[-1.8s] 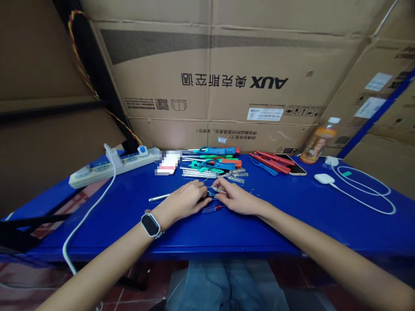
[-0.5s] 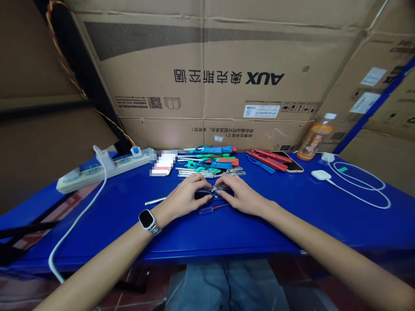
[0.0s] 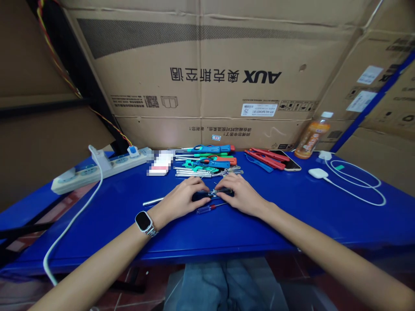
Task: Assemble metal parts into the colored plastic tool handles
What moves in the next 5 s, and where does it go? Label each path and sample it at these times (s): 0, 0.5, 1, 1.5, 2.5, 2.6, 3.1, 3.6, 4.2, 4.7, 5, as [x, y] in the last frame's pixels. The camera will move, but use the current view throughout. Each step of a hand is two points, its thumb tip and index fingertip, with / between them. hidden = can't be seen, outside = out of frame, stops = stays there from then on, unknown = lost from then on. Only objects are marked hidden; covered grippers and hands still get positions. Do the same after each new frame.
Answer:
blue lighter handle with metal tube: [212, 194] [212, 195] [213, 195] [217, 195] [203, 195] stops
left hand: [210, 199]/[211, 194] [210, 199]/[212, 193] [210, 199]/[213, 191] [210, 199]/[219, 192] [197, 190]/[199, 192] [197, 191]/[199, 192] [202, 195]/[200, 196] [201, 192]/[202, 194] stops
right hand: [217, 194]/[215, 192] [218, 193]/[215, 194] [222, 193]/[214, 194] [229, 200]/[221, 196] [209, 191]/[208, 193] stops

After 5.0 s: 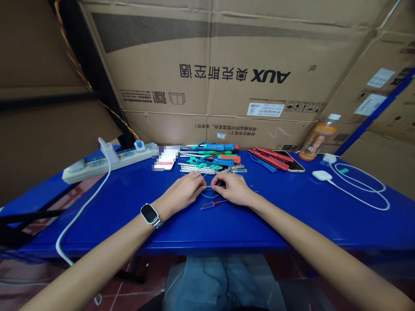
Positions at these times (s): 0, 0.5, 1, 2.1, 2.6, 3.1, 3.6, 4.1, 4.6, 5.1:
green plastic trigger piece: hidden hidden hidden hidden hidden hidden hidden hidden [206, 158] [214, 164]
left hand: [206, 186]/[204, 189] [203, 188]/[208, 189] [199, 189]/[205, 193] [198, 188]/[204, 190] [201, 189]/[205, 192] [203, 187]/[204, 189] [203, 188]/[205, 186] [195, 166]/[197, 168] [203, 161]/[203, 162] [216, 168]/[213, 173]
right hand: [214, 187]/[212, 188] [215, 186]/[212, 188] [215, 187]/[212, 188] [221, 187]/[216, 183] [220, 187]/[216, 184] [222, 168]/[222, 171] [215, 160]/[216, 158] [212, 164]/[213, 166] [212, 160]/[210, 158] [215, 166]/[213, 165]

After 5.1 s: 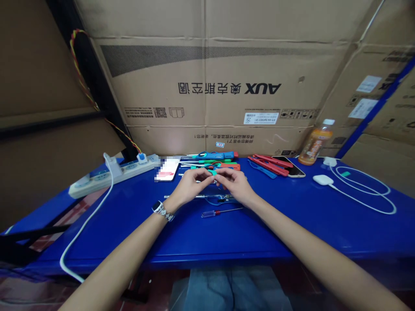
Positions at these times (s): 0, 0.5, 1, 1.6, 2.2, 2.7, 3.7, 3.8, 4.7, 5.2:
green plastic trigger piece: [213, 174] [214, 186] [215, 197] [219, 198] stops
left hand: [216, 177]/[213, 182] [212, 186]/[218, 186] [211, 194]/[214, 195] [213, 195]/[217, 197] [215, 201]/[215, 200] [214, 200]/[213, 203] [210, 196]/[216, 188] [211, 195]/[215, 190] [203, 200]/[210, 192] [204, 201]/[208, 195]
right hand: [214, 176]/[213, 174] [216, 187]/[214, 181] [228, 201]/[229, 207] [229, 200]/[231, 207] [219, 199]/[219, 197] [221, 197]/[219, 197] [225, 172]/[222, 170] [222, 171]/[220, 169] [221, 196]/[221, 198] [221, 176]/[219, 176]

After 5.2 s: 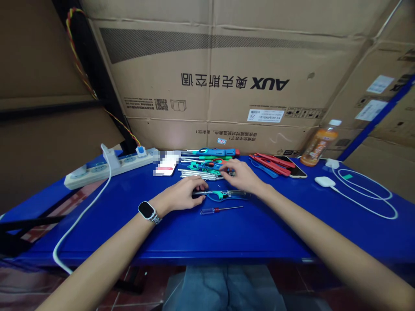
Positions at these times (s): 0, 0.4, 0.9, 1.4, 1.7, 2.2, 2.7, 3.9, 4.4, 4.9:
blue lighter handle with metal tube: [219, 194] [217, 195] [217, 195] [217, 195] [216, 196] [216, 194] [216, 195] [216, 184] [215, 176] [195, 168]
blue plastic handle cover: hidden [218, 165] [226, 172] [222, 191] [222, 193] [222, 193] [222, 194] [222, 184] [218, 182] [192, 169]
left hand: [203, 197]/[208, 192] [207, 174]/[208, 175] [206, 164]/[207, 165] [211, 173]/[206, 179] [211, 181]/[207, 187] [208, 196]/[209, 195] [207, 197]/[205, 194] [206, 183]/[208, 182] [210, 159]/[213, 167] [204, 166]/[202, 172]
right hand: [222, 174]/[219, 173] [217, 168]/[219, 165] [225, 177]/[224, 173] [225, 198]/[224, 189] [225, 200]/[223, 190] [224, 200]/[222, 191] [227, 199]/[222, 191] [227, 190]/[223, 188] [219, 181]/[220, 191] [210, 168]/[213, 170]

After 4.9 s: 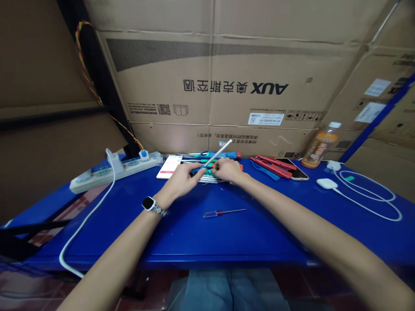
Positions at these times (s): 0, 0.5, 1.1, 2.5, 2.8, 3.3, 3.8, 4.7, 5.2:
blue lighter handle with metal tube: [198, 170] [200, 174] [201, 179] [211, 179] [210, 183] [211, 179] [212, 176] [212, 197] [207, 198]
blue plastic handle cover: [195, 172] [197, 176] [198, 180] [208, 180] [208, 184] [209, 180] [216, 182] [217, 195] [213, 196]
small screwdriver with translucent purple handle: [217, 213] [217, 213] [217, 213] [217, 213] [217, 213] [217, 213] [217, 213] [217, 213] [216, 197]
small green plastic collar: hidden hidden [243, 165] [216, 178] [214, 182] [216, 177] [202, 158] hidden hidden
left hand: [207, 169]/[204, 175] [208, 176]/[206, 179] [209, 182]/[201, 190] [215, 183]/[215, 161] [216, 188]/[218, 165] [222, 182]/[223, 170] [202, 153]/[206, 160] [211, 204]/[212, 196] [212, 202]/[210, 196]

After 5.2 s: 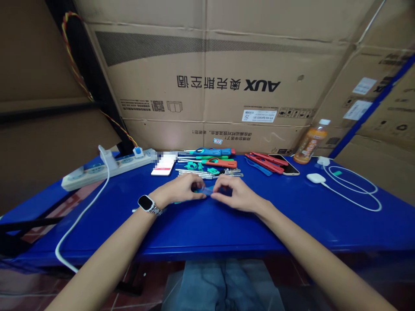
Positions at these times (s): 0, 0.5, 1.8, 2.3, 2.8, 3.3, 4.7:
blue lighter handle with metal tube: [201, 194] [207, 197] [202, 199] [212, 194] [212, 193] [212, 193] [203, 196]
blue plastic handle cover: [207, 192] [213, 195] [210, 197] [217, 194] [216, 192] [216, 192] [211, 194]
small screwdriver with translucent purple handle: [210, 193] [220, 165] [232, 165] [235, 164] [228, 168] [225, 170] [228, 165]
left hand: [206, 197]/[205, 192] [211, 203]/[209, 196] [215, 183]/[212, 189] [226, 197]/[221, 186] [222, 198]/[218, 192] [222, 198]/[218, 192] [234, 159]/[229, 162]
right hand: [212, 195]/[215, 194] [216, 164]/[216, 166] [226, 163]/[228, 166] [227, 161]/[231, 165] [221, 167]/[226, 172] [217, 170]/[224, 174] [218, 170]/[223, 167]

